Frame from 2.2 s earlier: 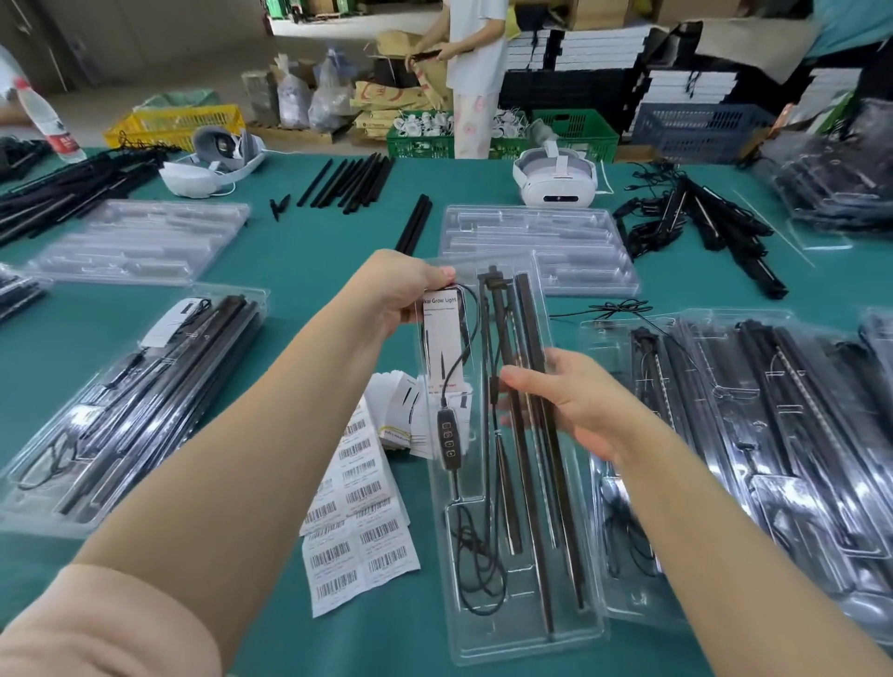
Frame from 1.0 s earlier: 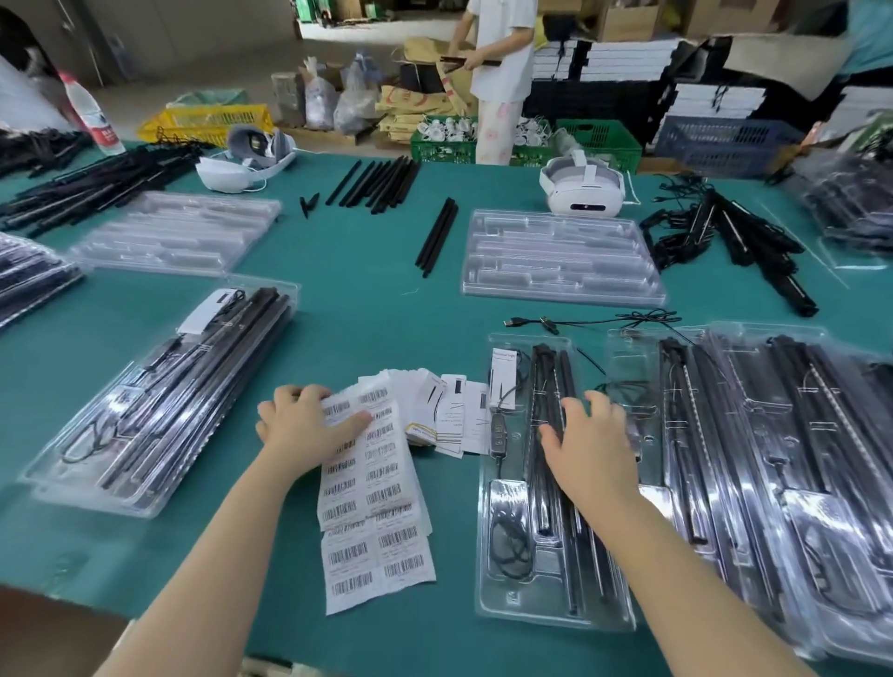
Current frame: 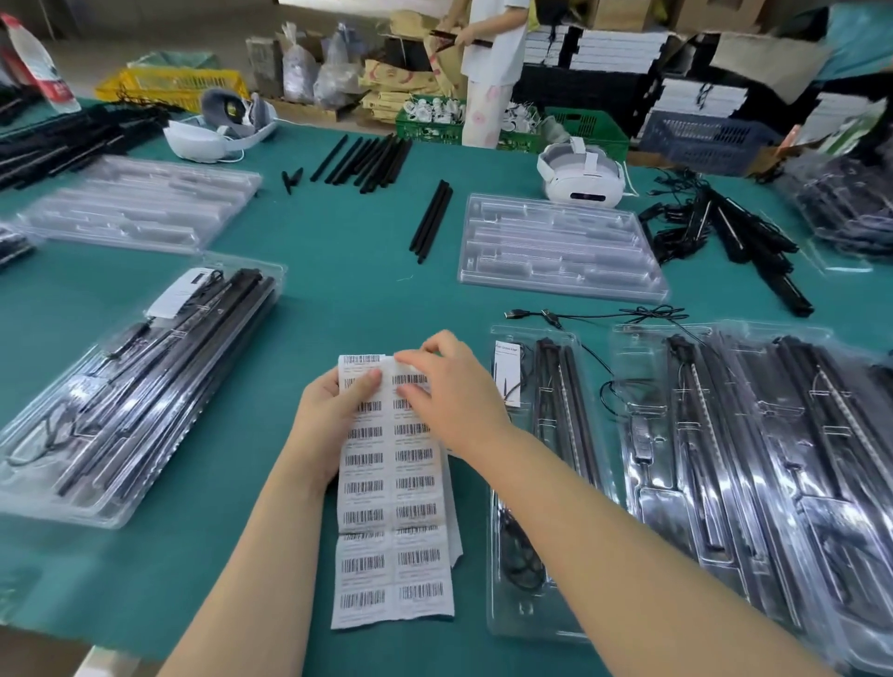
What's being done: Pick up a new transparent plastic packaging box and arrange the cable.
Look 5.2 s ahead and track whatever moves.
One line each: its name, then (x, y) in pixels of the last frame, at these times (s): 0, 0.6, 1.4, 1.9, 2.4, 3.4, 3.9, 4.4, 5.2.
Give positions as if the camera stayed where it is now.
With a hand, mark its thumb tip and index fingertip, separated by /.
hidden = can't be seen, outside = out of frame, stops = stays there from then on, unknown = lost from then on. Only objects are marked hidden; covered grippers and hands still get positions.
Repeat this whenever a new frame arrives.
clear plastic package of black light rods: (550, 454) (550, 454) (550, 454) (550, 454) (550, 454) (609, 506) (618, 433) (595, 436) (602, 427)
small barcode sticker: (409, 378) (407, 384) (403, 382) (508, 389) (568, 450) (442, 391) (498, 378) (571, 474) (564, 475)
left hand: (382, 373)/(388, 377) (381, 375)/(388, 383) (378, 374)/(385, 384) (371, 370)/(338, 333) (563, 436)/(561, 436) (421, 380)/(439, 395) (489, 383)/(488, 386) (568, 468)/(562, 468) (560, 471)/(554, 464)
right hand: (400, 379)/(398, 350) (391, 385)/(398, 374) (399, 367)/(394, 371) (509, 378)/(513, 374) (567, 445)/(570, 436) (499, 599)/(494, 506) (583, 496)/(618, 432) (572, 516)/(588, 508) (579, 522)/(566, 492)

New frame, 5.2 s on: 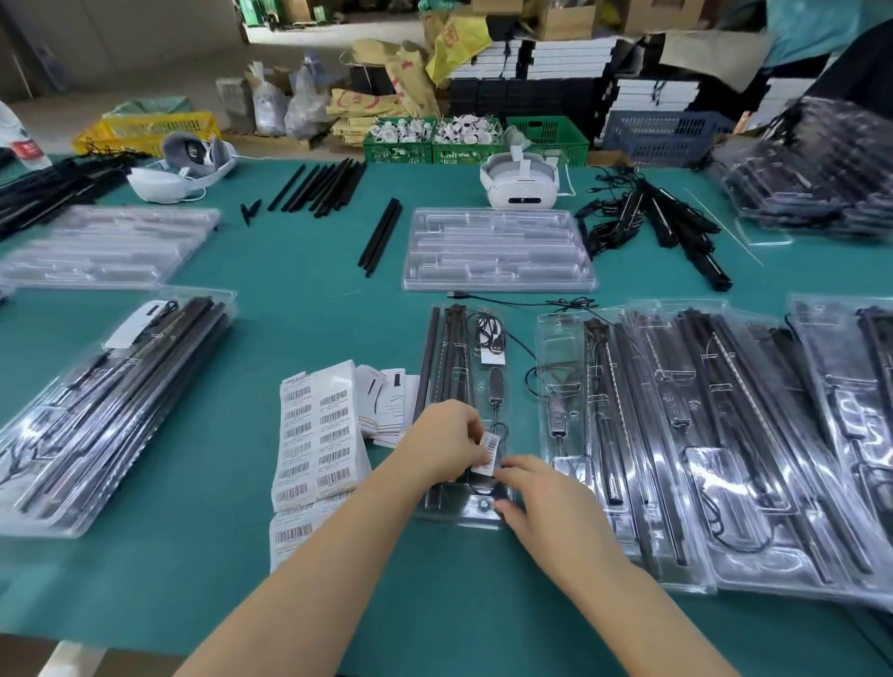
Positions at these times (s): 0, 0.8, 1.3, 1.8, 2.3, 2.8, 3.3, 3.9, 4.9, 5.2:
clear plastic package of black light rods: (470, 398) (469, 399) (465, 400) (463, 408) (464, 360) (347, 347) (94, 386) (95, 385) (127, 375) (127, 375)
clear plastic package of black light rods: (617, 444) (617, 444) (617, 444) (617, 444) (617, 444) (617, 444) (617, 444) (617, 444) (608, 442) (580, 444)
left hand: (483, 450)/(477, 445) (491, 455)/(477, 411) (490, 446)/(468, 418) (490, 440)/(472, 417) (485, 440)/(467, 393) (254, 329)/(273, 319) outside (166, 408)/(134, 363) (572, 420)/(537, 408) (552, 410)/(537, 417)
right hand: (496, 492)/(488, 468) (495, 495)/(484, 472) (506, 487)/(493, 437) (517, 408)/(519, 418) (470, 371)/(478, 387) (462, 399)/(459, 405) (454, 456)/(467, 435) (453, 452)/(464, 430) (646, 390)/(678, 355) (648, 397)/(675, 354)

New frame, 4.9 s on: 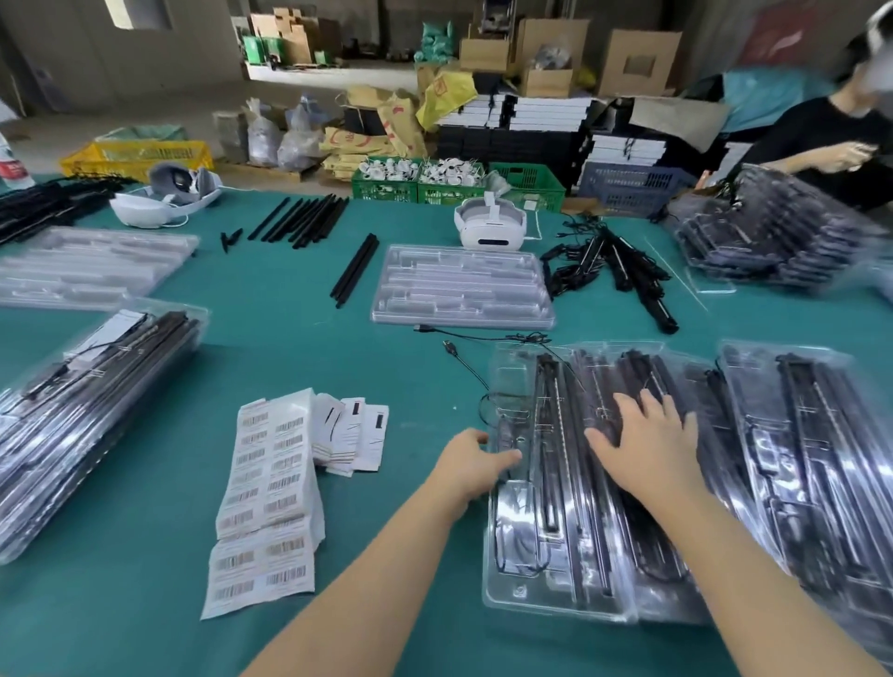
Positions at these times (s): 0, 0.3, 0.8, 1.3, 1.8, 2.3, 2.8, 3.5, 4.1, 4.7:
clear plastic package of black light rods: (553, 475) (528, 475) (512, 489) (661, 379) (572, 326) (521, 472) (429, 484) (459, 512) stops
black USB cable: (525, 338) (525, 338) (525, 338) (586, 312) (521, 300) (400, 381) (375, 380) (380, 400) (398, 393) (395, 374)
clear plastic package of black light rods: hidden hidden hidden (600, 476) (575, 481) (613, 468) (632, 471) (653, 467) (602, 465) (602, 465)
left hand: (518, 452)/(488, 439) (500, 442)/(487, 448) (490, 453)/(484, 443) (535, 438)/(520, 460) (515, 431)/(521, 436) (429, 381)/(457, 399) (392, 384)/(410, 393) (406, 425)/(409, 425) (387, 393)/(406, 415) (376, 382)/(371, 384)
right hand: (587, 425)/(618, 393) (589, 431)/(615, 391) (596, 430)/(603, 389) (668, 357)/(654, 321) (574, 351)/(558, 295) (453, 436)/(434, 386) (516, 439)/(535, 400) (509, 403)/(543, 367) (405, 478)/(417, 414) (397, 488)/(409, 431)

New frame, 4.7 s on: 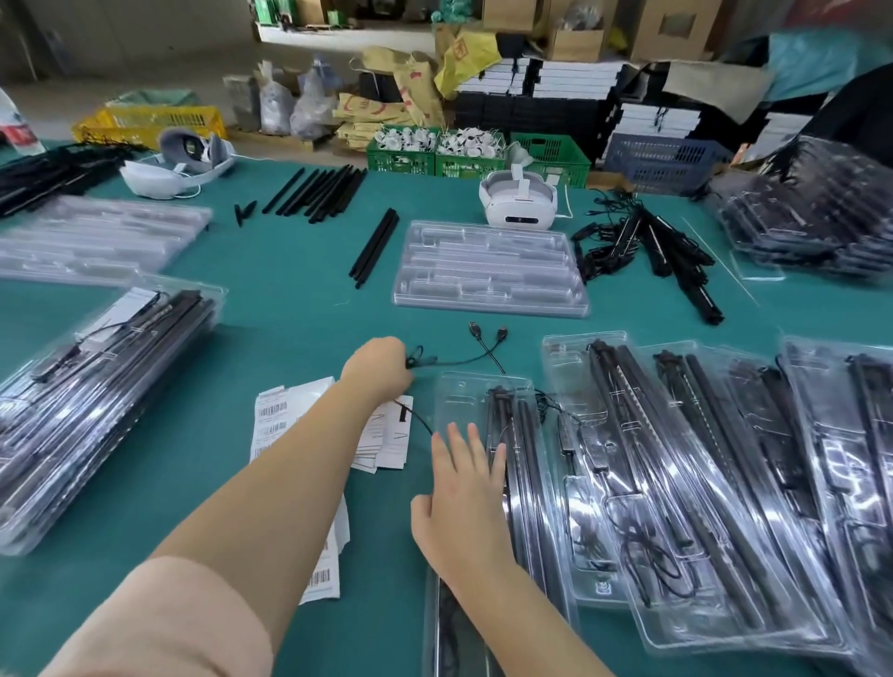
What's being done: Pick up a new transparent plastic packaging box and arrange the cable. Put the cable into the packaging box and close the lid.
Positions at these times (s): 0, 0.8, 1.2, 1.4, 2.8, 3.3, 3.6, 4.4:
black USB cable: (417, 360) (443, 423) (438, 443) (436, 446) (462, 429) stops
left hand: (400, 371)/(395, 373) (428, 409)/(433, 424) (434, 395)/(460, 384) (440, 399)/(470, 395) (407, 444)/(441, 426) (405, 437)/(396, 438) (409, 445)/(427, 432) (414, 446)/(417, 440)
right hand: (425, 488)/(437, 427) (448, 412)/(434, 416) (440, 434)/(425, 434) (430, 430)/(425, 451) (445, 428)/(446, 428) (459, 422)/(454, 427) (454, 428)/(452, 434) (452, 427)/(449, 428)

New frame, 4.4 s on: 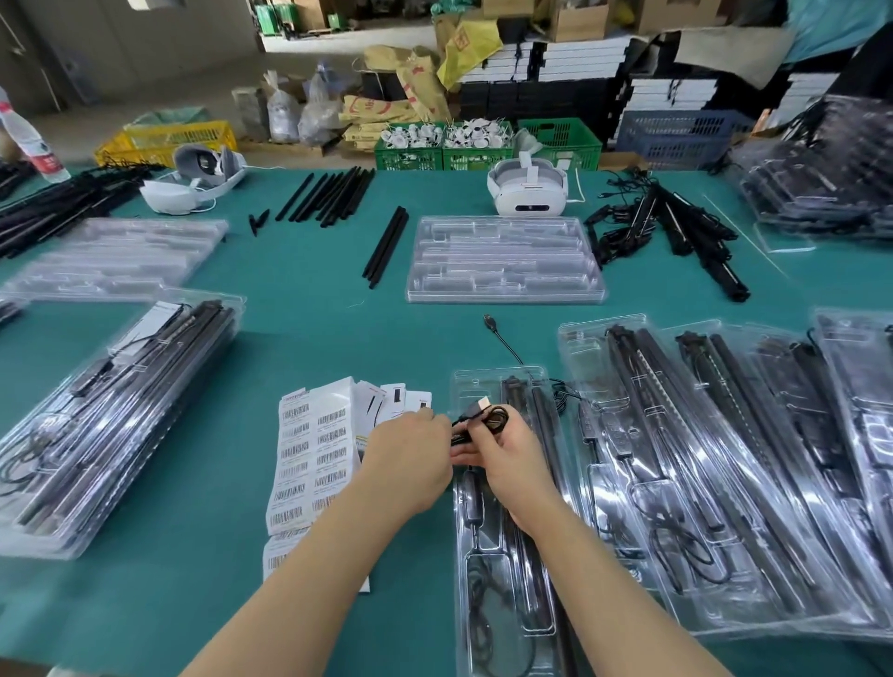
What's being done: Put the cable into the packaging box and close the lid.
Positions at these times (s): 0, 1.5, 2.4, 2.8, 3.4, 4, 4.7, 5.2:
black USB cable: (477, 423) (417, 362) (422, 406) (422, 406) (430, 382) (421, 389) (432, 416) (445, 411)
left hand: (434, 442)/(437, 435) (401, 381)/(413, 397) (367, 410)/(385, 401) (378, 399)/(393, 395) (419, 376)/(429, 385) (426, 396)/(409, 412) (436, 414)/(436, 413) (453, 402)/(440, 408)
right hand: (471, 420)/(468, 422) (432, 406)/(417, 397) (416, 411)/(428, 430) (420, 413)/(429, 432) (436, 399)/(433, 419) (425, 416)/(434, 417) (457, 450)/(486, 391) (456, 445)/(482, 395)

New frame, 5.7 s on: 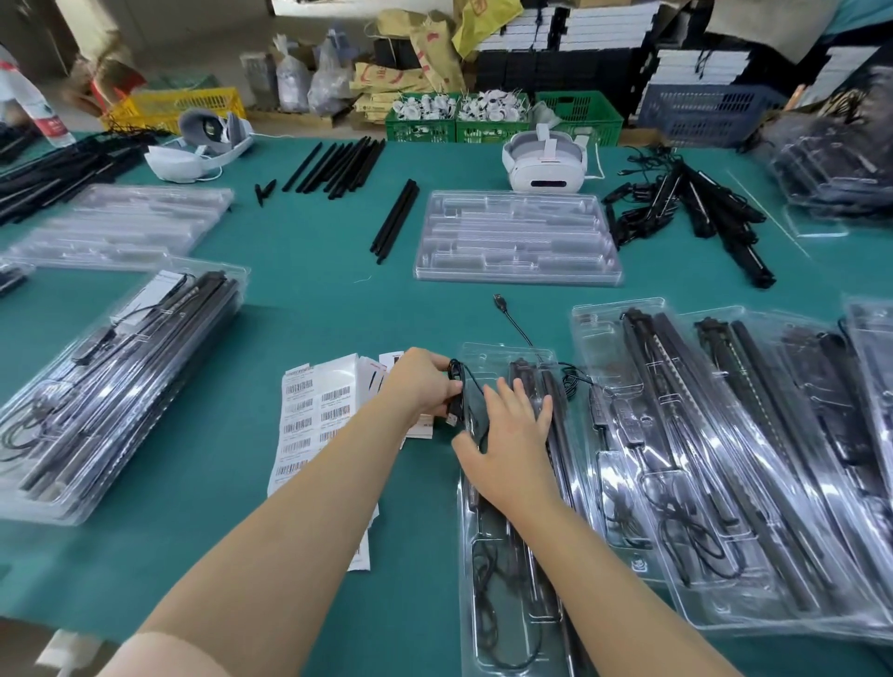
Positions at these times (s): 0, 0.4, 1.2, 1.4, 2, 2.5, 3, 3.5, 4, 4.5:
black USB cable: (456, 392) (457, 394) (473, 400) (475, 397) stops
left hand: (456, 384)/(465, 379) (454, 389)/(447, 375) (443, 388)/(467, 389) (449, 393)/(459, 387) (454, 377)/(460, 385) (457, 390)/(454, 388) (460, 388)/(454, 382) (371, 371)/(376, 353) (394, 371)/(390, 358) (411, 380)/(378, 369)
right hand: (463, 426)/(488, 379) (462, 425)/(486, 379) (461, 427)/(485, 381) (460, 427)/(484, 381) (461, 428)/(485, 383) (454, 433)/(471, 387) (453, 421)/(465, 396) stops

